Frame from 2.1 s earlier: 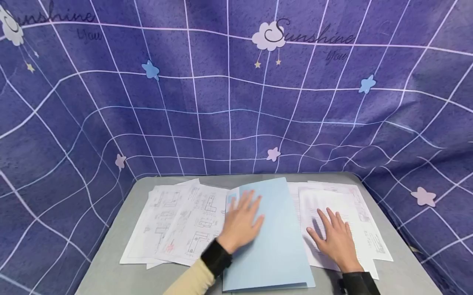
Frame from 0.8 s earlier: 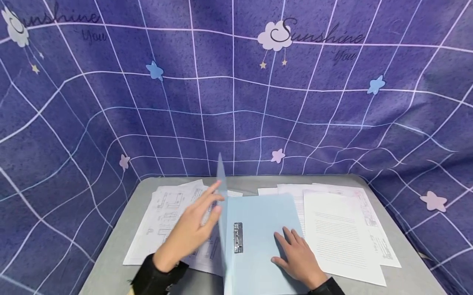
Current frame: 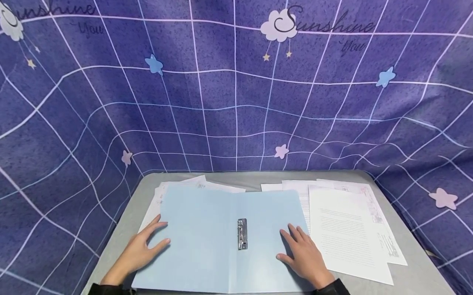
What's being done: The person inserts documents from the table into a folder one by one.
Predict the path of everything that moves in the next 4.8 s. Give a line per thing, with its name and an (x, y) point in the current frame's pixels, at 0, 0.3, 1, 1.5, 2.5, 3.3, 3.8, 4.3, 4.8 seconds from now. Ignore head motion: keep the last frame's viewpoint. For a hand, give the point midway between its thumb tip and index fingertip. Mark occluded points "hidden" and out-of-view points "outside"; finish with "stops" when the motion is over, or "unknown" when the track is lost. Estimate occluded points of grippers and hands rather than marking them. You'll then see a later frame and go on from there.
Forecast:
left hand: (164, 230) (170, 238) (214, 240) (233, 244) (237, 238) (239, 239) (237, 229) (236, 210) (237, 210)

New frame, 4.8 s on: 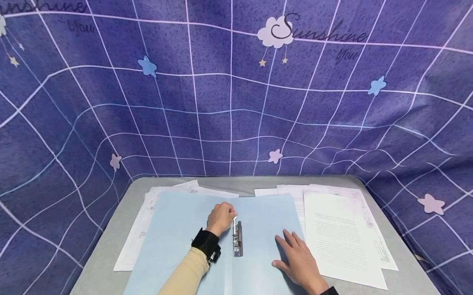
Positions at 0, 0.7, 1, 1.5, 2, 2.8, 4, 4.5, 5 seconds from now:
left hand: (231, 215) (227, 226) (227, 251) (229, 257) stops
right hand: (269, 251) (269, 252) (269, 252) (268, 252) (268, 252) (339, 230) (351, 246) (352, 245) (365, 241)

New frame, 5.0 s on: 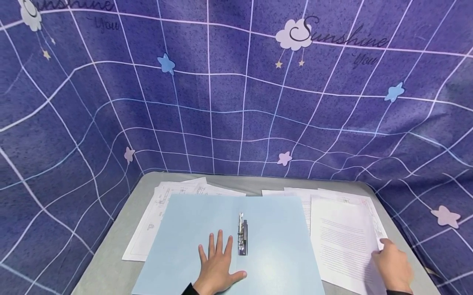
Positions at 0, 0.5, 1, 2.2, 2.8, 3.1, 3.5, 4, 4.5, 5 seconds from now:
printed text sheet: (345, 242) (355, 233) (357, 224) (283, 239) (282, 243) (279, 244) (278, 245) (277, 247) stops
right hand: (374, 248) (389, 234) (395, 225) (310, 230) (308, 235) (304, 237) (304, 240) (302, 241) (301, 245) (301, 246)

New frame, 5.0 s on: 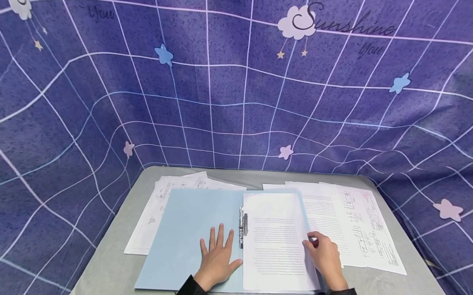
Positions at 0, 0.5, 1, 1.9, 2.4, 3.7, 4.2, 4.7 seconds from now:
right hand: (302, 239) (301, 237) (280, 249) (291, 237) (332, 226) (385, 232) (379, 239) (378, 240)

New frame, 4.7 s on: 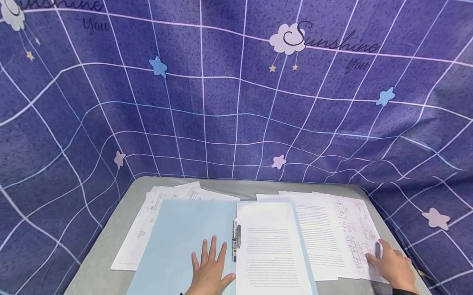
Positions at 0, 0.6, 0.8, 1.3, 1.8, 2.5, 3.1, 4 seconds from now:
technical drawing sheet: (357, 236) (357, 236) (357, 237) (357, 237) (357, 237) (363, 232) (380, 218) (373, 215)
right hand: (371, 249) (369, 249) (369, 249) (377, 248) (380, 255) (395, 238) (425, 229) (417, 229)

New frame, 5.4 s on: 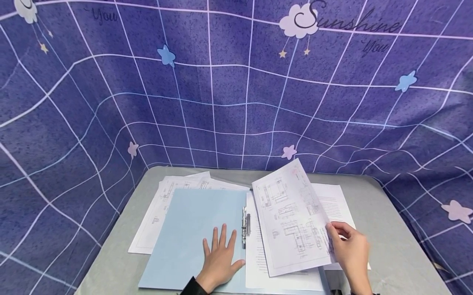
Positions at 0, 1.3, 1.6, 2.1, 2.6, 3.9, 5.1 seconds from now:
technical drawing sheet: (292, 221) (280, 232) (280, 234) (279, 236) stops
right hand: (324, 224) (308, 238) (307, 241) (308, 243) (309, 247) (303, 252) (329, 237)

